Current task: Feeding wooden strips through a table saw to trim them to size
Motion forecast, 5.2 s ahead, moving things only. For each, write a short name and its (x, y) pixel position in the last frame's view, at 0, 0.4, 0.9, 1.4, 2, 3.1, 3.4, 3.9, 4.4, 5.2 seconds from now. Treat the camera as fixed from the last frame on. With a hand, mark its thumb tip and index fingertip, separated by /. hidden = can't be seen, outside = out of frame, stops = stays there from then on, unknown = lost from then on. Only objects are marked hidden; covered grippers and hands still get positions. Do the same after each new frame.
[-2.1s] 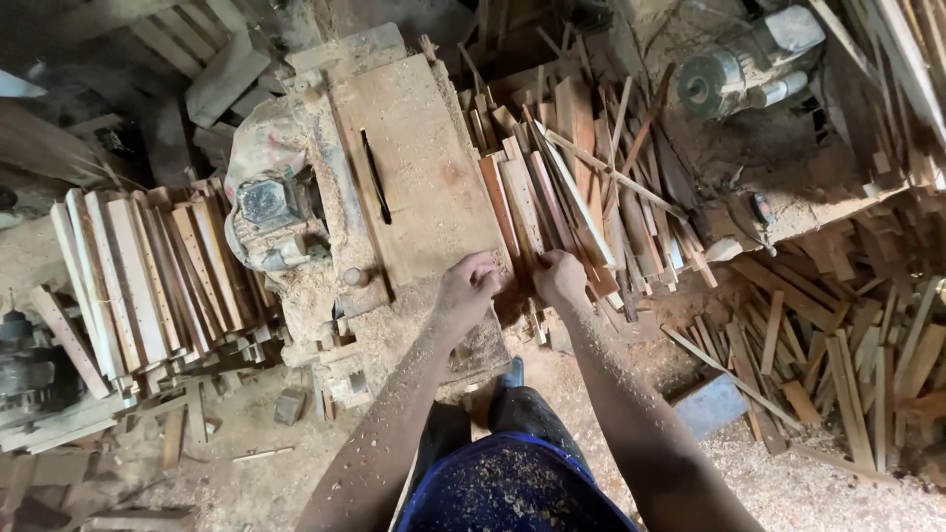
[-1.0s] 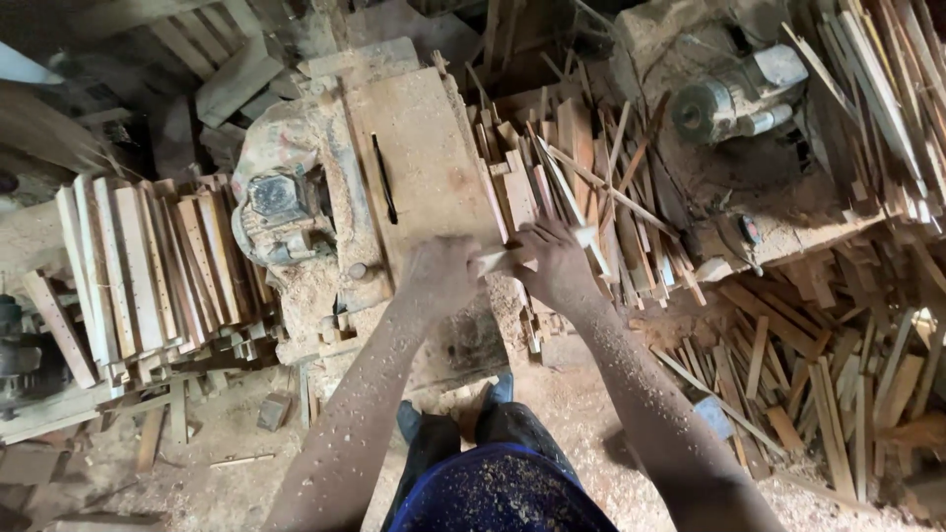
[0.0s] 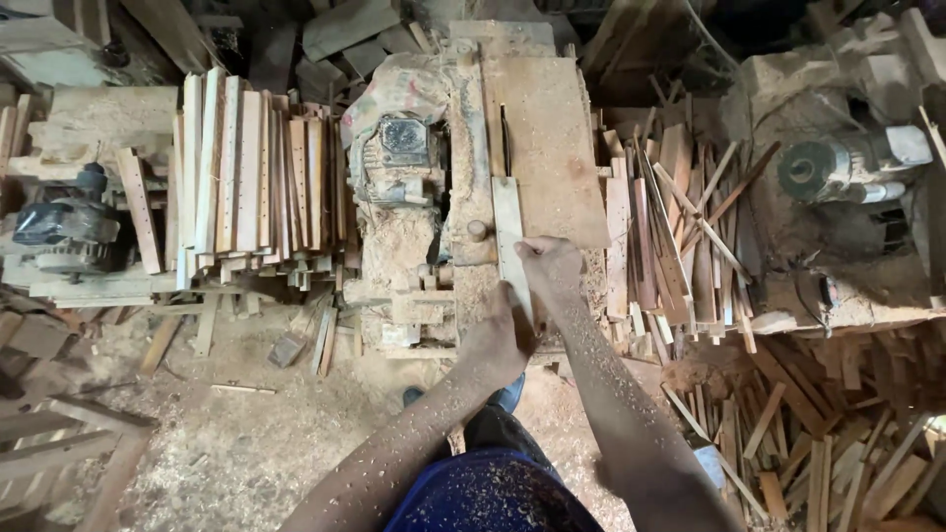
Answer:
pale drilled wooden strip: (511, 248) (508, 224) (505, 189) (500, 178) (540, 174) (503, 217) (504, 187) (505, 213) (614, 217) (474, 172)
left hand: (542, 344)/(507, 290) (508, 329)/(505, 270) (511, 284)/(502, 233) (517, 250)/(507, 238) (507, 250)/(497, 217) (522, 321)/(503, 257) (513, 274)/(503, 221) (530, 307)/(515, 264) (614, 290)/(605, 274) (455, 260)/(446, 250)
right hand: (510, 245)/(514, 240) (510, 222)/(516, 219) (518, 235)/(516, 227) (514, 236)/(517, 235) (543, 198)/(540, 220) (507, 216)/(508, 212) (513, 233)/(514, 228) (524, 269)/(518, 267) (639, 249)/(644, 243) (458, 213)/(466, 222)

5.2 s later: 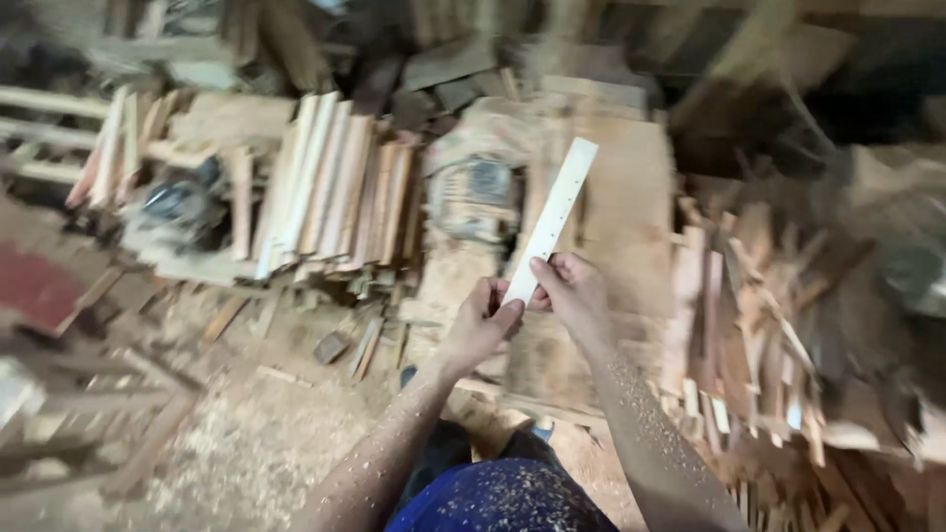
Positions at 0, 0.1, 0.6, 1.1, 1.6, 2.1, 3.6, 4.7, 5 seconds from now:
pale drilled wooden strip: (551, 222) (517, 214) (339, 177) stops
red-brown and tan wooden strip: hidden hidden hidden hidden hidden (714, 293) (628, 316) (570, 283) (573, 275)
left hand: (521, 304)/(512, 292) (496, 299)/(480, 281) (322, 241)/(309, 235) (310, 217)/(296, 203) (449, 239)/(451, 216) (682, 334)/(682, 311) (640, 357)/(629, 352) (556, 389)/(564, 332) (559, 375)/(566, 318)
right hand: (532, 259)/(537, 268) (502, 249)/(508, 257) (325, 201)/(341, 205) (290, 187)/(311, 185) (458, 226)/(460, 219) (696, 329)/(695, 328) (631, 296)/(639, 292) (568, 270)/(577, 266) (570, 278)/(578, 271)

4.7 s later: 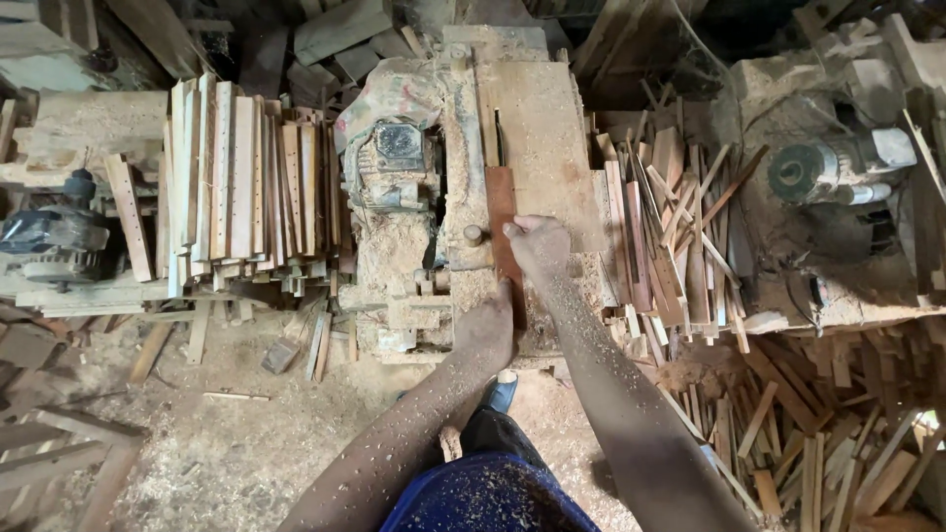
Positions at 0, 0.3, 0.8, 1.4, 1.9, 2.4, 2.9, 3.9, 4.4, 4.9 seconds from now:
red-brown and tan wooden strip: (504, 236) (505, 227) (499, 193) (495, 161) (519, 277) (522, 267) (502, 245) (497, 189) (505, 259) (629, 226)
left hand: (505, 341)/(504, 285) (506, 327)/(504, 271) (511, 278)/(507, 244) (504, 199)/(498, 215) (528, 312)/(517, 326) (540, 321)/(513, 287) (529, 352)/(505, 283) (507, 277)/(497, 225) (527, 349)/(512, 329) (630, 288)/(616, 273)
right hand: (501, 225)/(509, 219) (502, 231)/(510, 223) (508, 237)/(510, 232) (516, 228)/(522, 227) (531, 282)/(525, 257) (519, 254)/(520, 263) (504, 243)/(508, 235) (505, 226)/(507, 221) (516, 314)/(520, 299) (666, 253)/(664, 231)

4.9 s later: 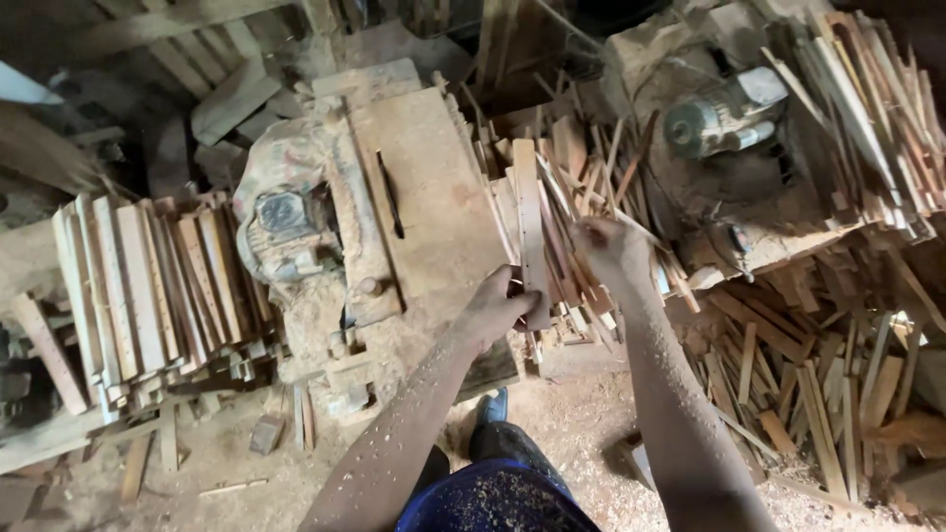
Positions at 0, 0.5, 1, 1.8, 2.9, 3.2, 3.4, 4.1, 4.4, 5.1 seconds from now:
red-brown and tan wooden strip: (531, 229) (424, 224) (184, 266) (148, 280) stops
greyish-white wooden strip: hidden hidden hidden hidden (521, 222) (517, 229) (516, 228) (532, 252) (484, 262) (415, 286)
thin pale wood offcut: (636, 229) (631, 175) stops
left hand: (539, 294)/(528, 280) (433, 323)/(403, 304) (193, 356)/(172, 352) (135, 359)/(123, 349) (496, 265)/(495, 250) (505, 264)/(498, 251) (508, 265)/(500, 253) (523, 256)/(528, 253) (497, 275)/(476, 271) (457, 361)/(427, 345)
right hand: (573, 247)/(566, 225) (422, 278)/(428, 268) (189, 323)/(205, 308) (79, 347)/(82, 337) (536, 252)/(540, 247) (527, 282)/(546, 284) (533, 282)/(548, 278) (553, 276)/(540, 283) (509, 259)/(512, 275) (415, 290)/(421, 282)

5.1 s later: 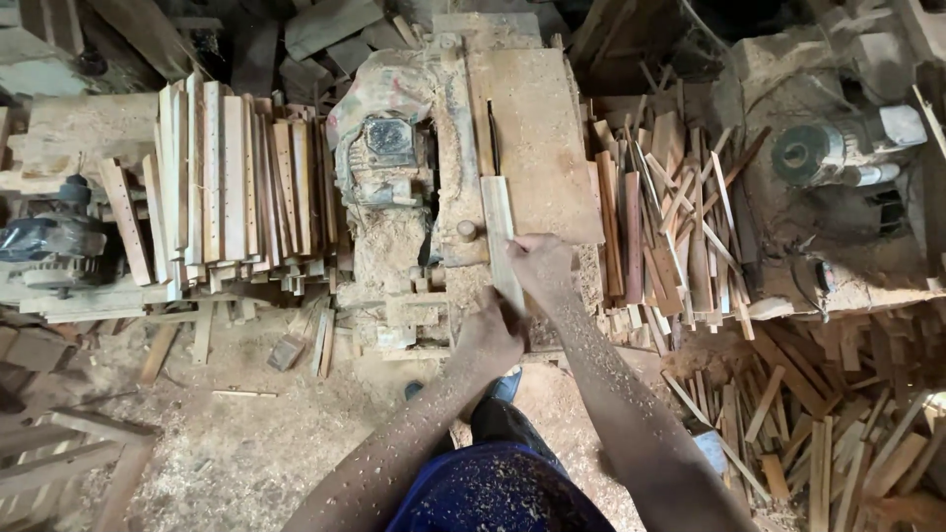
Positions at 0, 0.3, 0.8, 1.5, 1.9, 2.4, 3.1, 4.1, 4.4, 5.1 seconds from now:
greyish-white wooden strip: (503, 245) (503, 236) (497, 203) (491, 157) (510, 278) (517, 245) (499, 228) (501, 236) (562, 234) (463, 190)
left hand: (534, 327)/(503, 305) (522, 352)/(494, 290) (500, 306)/(494, 249) (514, 232)/(498, 226) (520, 327)/(508, 325) (537, 319)/(516, 298) (518, 333)/(500, 270) (511, 316)/(501, 295) (570, 312)/(564, 299) (477, 284)/(444, 262)
right hand: (499, 249)/(504, 243) (500, 237)/(501, 232) (508, 228)/(502, 229) (489, 197)/(492, 196) (533, 302)/(532, 269) (516, 235)/(521, 225) (495, 222)/(501, 213) (518, 290)/(518, 289) (576, 280)/(577, 268) (460, 244)/(467, 231)

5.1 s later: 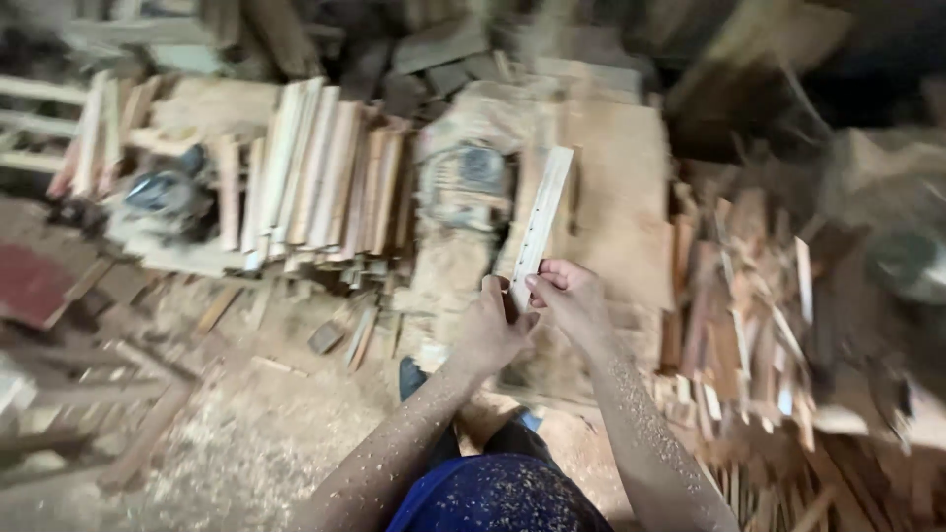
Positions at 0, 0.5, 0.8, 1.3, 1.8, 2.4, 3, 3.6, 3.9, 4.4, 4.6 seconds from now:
greyish-white wooden strip: (541, 228) (315, 164) (294, 141) (331, 172) stops
dark reddish wooden strip: hidden hidden hidden hidden hidden (710, 271) (697, 278) (817, 288) (698, 322) (586, 324) (583, 310)
thin tan wood offcut: hidden hidden hidden hidden hidden (715, 262) (756, 281) stops
left hand: (538, 322)/(509, 293) (307, 220)/(294, 214) (281, 187)/(263, 176) (328, 206)/(321, 183) (539, 266)/(541, 245) (679, 307)/(677, 286) (668, 310)/(666, 287) (666, 309)/(663, 298) (631, 323)/(599, 312) (589, 380)/(562, 353) (598, 415)/(563, 328)
right hand: (528, 279)/(536, 267) (307, 204)/(321, 195) (264, 182)/(280, 154) (341, 201)/(343, 182) (535, 246)/(547, 229) (651, 336)/(647, 331) (643, 323)/(656, 334) (697, 331)/(692, 344) (670, 339)/(658, 349) (560, 292)/(570, 287) (561, 280)/(571, 276)

